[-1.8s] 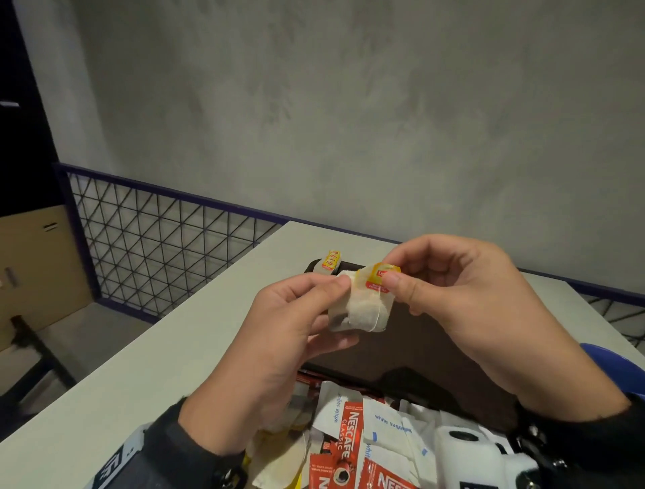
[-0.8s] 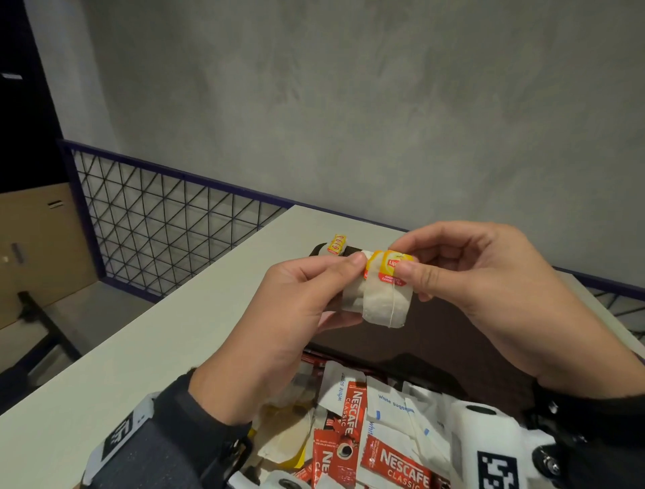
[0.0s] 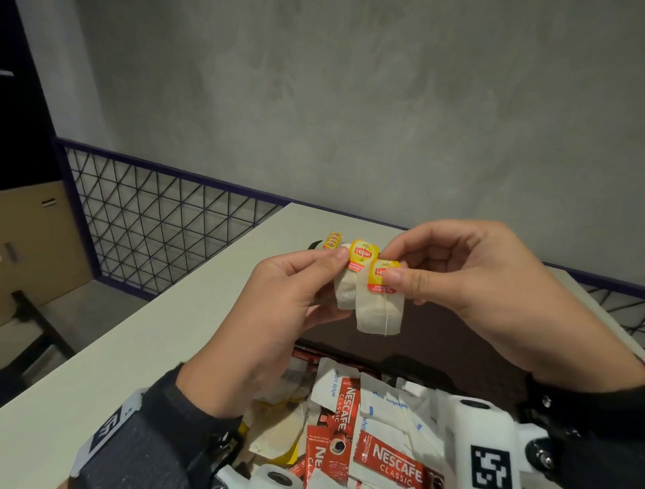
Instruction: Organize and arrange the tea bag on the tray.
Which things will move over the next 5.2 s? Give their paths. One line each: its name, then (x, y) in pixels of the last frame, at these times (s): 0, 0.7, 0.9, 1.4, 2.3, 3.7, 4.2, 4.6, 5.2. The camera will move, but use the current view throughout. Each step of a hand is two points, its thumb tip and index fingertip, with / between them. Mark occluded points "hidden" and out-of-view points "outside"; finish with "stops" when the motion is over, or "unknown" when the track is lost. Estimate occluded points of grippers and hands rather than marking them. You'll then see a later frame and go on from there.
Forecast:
tea bag with yellow tag: (380, 300) (373, 304) (372, 300) (367, 284) (367, 283) (323, 234) (329, 238) (326, 235) (324, 234)
tea bag with yellow tag: (351, 279) (349, 294) (352, 274) hidden hidden hidden hidden hidden hidden
left hand: (343, 256)/(361, 262) (355, 260)/(377, 275) (356, 266)/(372, 269) (349, 258)/(368, 258) (353, 255)/(362, 248) (305, 227)/(317, 236) (310, 231)/(322, 239) (307, 230)/(319, 238) (305, 229)/(320, 236)
right hand: (389, 283)/(383, 266) (374, 286)/(372, 260) (368, 276)/(373, 260) (382, 253)/(379, 249) (379, 258)/(377, 259) (346, 257)/(347, 260) (343, 263)/(346, 277) (336, 261)/(337, 268) (334, 258)/(333, 275)

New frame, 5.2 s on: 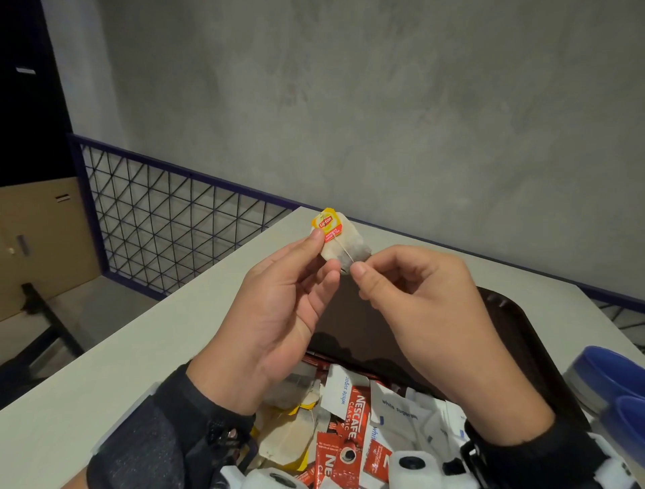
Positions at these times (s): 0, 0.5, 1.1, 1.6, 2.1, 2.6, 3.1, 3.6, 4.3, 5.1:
tea bag with yellow tag: (342, 241) (353, 252) (379, 286) (332, 258) (324, 264) stops
left hand: (322, 235)/(338, 242) (336, 241)/(348, 247) (366, 262)/(375, 263) (225, 200)/(233, 211) (228, 215)/(235, 225) (225, 215)/(230, 225) (227, 220)/(234, 231) (224, 217)/(230, 228) stops
right hand: (352, 265)/(351, 282) (394, 241)/(394, 251) (384, 263)/(381, 275) (339, 253)/(343, 250) (332, 266)/(337, 263) (330, 260)/(341, 258) (342, 222)/(347, 240) (342, 232)/(351, 255) (290, 290)/(296, 294) (247, 346)/(257, 352)

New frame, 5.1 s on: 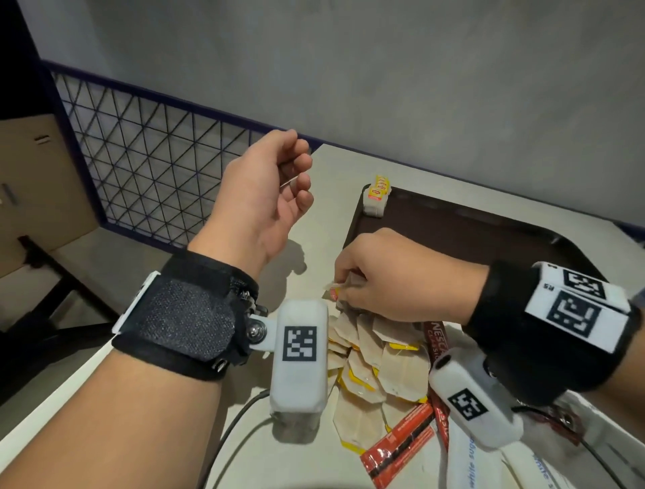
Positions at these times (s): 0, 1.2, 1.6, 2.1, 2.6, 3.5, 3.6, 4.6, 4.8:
tea bag with yellow tag: hidden (540, 221) (487, 209) (499, 218) (489, 201) (508, 223) (510, 224) (518, 234) (512, 229)
tea bag with yellow tag: hidden (592, 229) (555, 200) (568, 198) (598, 218) (552, 243) (552, 245) (556, 246) (566, 230)
left hand: (296, 138)/(304, 149) (568, 221)/(558, 198) (514, 202)/(495, 184) (510, 205)/(512, 204) (500, 177)/(499, 183) (501, 192)/(524, 202) (500, 196)/(526, 209) (522, 211)/(546, 217) (517, 210)/(530, 212)
right hand: (331, 285)/(339, 292) (584, 197)/(569, 179) (576, 191)/(561, 176) (588, 169)/(590, 179) (592, 178)/(591, 178) (550, 185)/(543, 202) (550, 187)/(544, 205) (547, 195)/(540, 212) (565, 180)/(557, 199)

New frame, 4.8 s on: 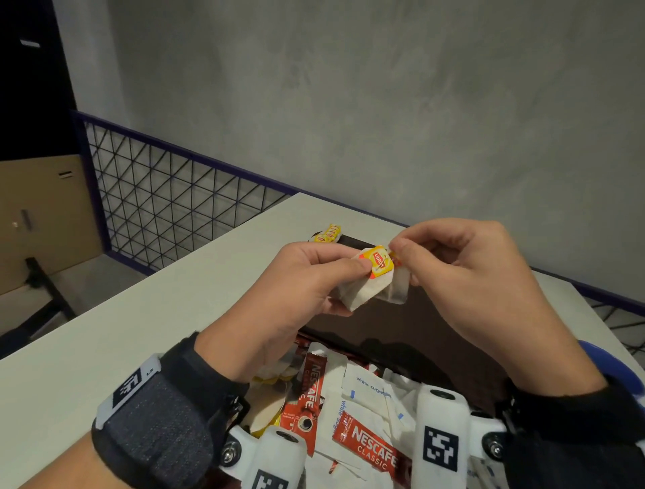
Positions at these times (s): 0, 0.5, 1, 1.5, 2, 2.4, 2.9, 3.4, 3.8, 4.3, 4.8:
tea bag with yellow tag: (364, 279) (358, 255) (352, 231) hidden hidden hidden hidden hidden hidden hidden hidden
tea bag with yellow tag: (397, 283) (363, 274) (353, 268) (358, 267) (362, 266) (371, 266) (376, 267) (375, 267) (373, 265) (352, 267) (308, 257)
left hand: (367, 263)/(379, 266) (359, 251)/(373, 249) (353, 242)/(369, 243) (355, 241)/(372, 245) (354, 242)/(372, 241) (360, 250)/(373, 247) (360, 253)/(374, 247) (361, 250)/(374, 246) (359, 247)/(372, 242) (245, 155)/(261, 157) (226, 192)/(233, 194)
right hand: (397, 241)/(388, 257) (392, 261)/(383, 232) (362, 247)/(360, 236) (369, 247)/(375, 212) (375, 240)/(378, 243) (386, 239)/(384, 220) (388, 235)/(380, 223) (387, 238)/(378, 224) (385, 245)/(381, 248) (365, 256)/(362, 256) (319, 258)/(318, 252)

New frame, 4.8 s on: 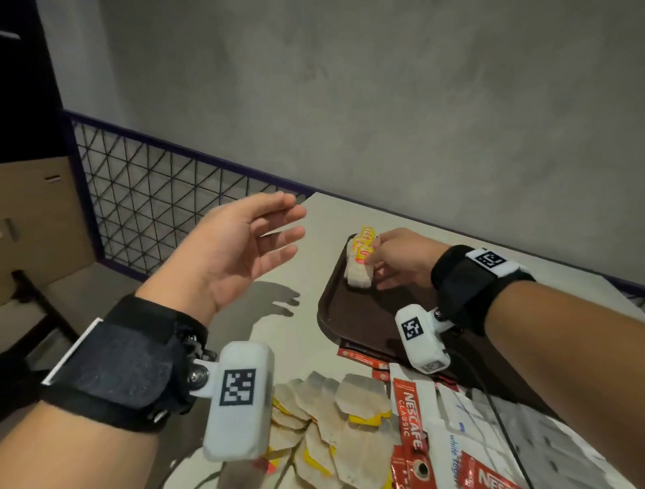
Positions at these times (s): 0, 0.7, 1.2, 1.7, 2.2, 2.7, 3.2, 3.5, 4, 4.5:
tea bag with loose string: (363, 397) (363, 397) (363, 397) (363, 397) (363, 397) (363, 397) (358, 405) (377, 356) (515, 286) (507, 264)
left hand: (287, 197)/(296, 199) (268, 188)/(274, 190) (268, 186)/(275, 188) (263, 184)/(270, 187) (264, 184)/(270, 187) (273, 189)/(280, 192) (271, 180)/(285, 187) (279, 159)/(301, 169) (568, 240)/(546, 251) (524, 266)/(525, 276)
right hand: (370, 265)/(369, 259) (355, 281)/(357, 267) (375, 244)/(371, 241) (357, 206)/(371, 219) (349, 264)/(353, 265) outside/(339, 406) (355, 403)/(360, 416) (382, 348)/(377, 358) (552, 291)/(541, 275) (595, 218)/(539, 243)

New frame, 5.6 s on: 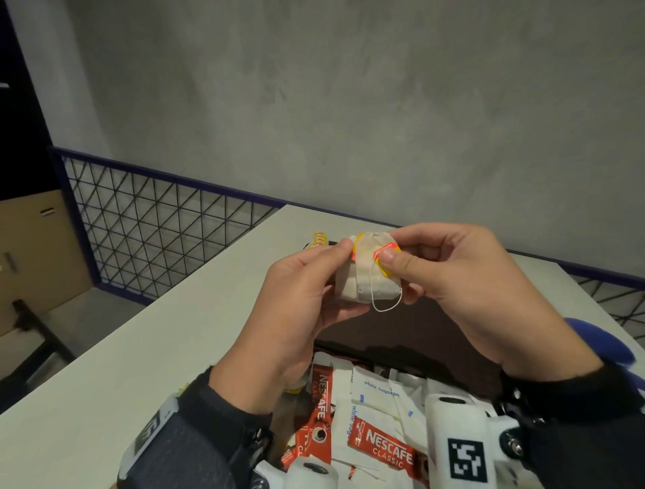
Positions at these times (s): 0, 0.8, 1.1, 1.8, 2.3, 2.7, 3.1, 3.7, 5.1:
tea bag with loose string: (375, 268) (374, 276) (354, 260) (328, 241) (333, 245) (329, 246) (358, 271) (377, 270) (368, 265)
tea bag with yellow tag: (346, 274) (348, 278) (329, 269) hidden hidden hidden (332, 284) (338, 271) (325, 295)
left hand: (347, 245)/(365, 251) (358, 252)/(371, 255) (337, 238)/(352, 244) (305, 223)/(319, 224) (308, 226)/(320, 227) (310, 226)/(323, 228) (344, 244)/(359, 250) (336, 241)/(351, 246) (353, 257)/(361, 264)
right hand: (381, 256)/(373, 251) (372, 264)/(372, 245) (367, 258)/(375, 260) (375, 279)/(380, 294) (401, 255)/(390, 248) (386, 269)/(377, 259) (379, 243)/(373, 246) (383, 245)/(386, 250) (391, 245)/(385, 248)

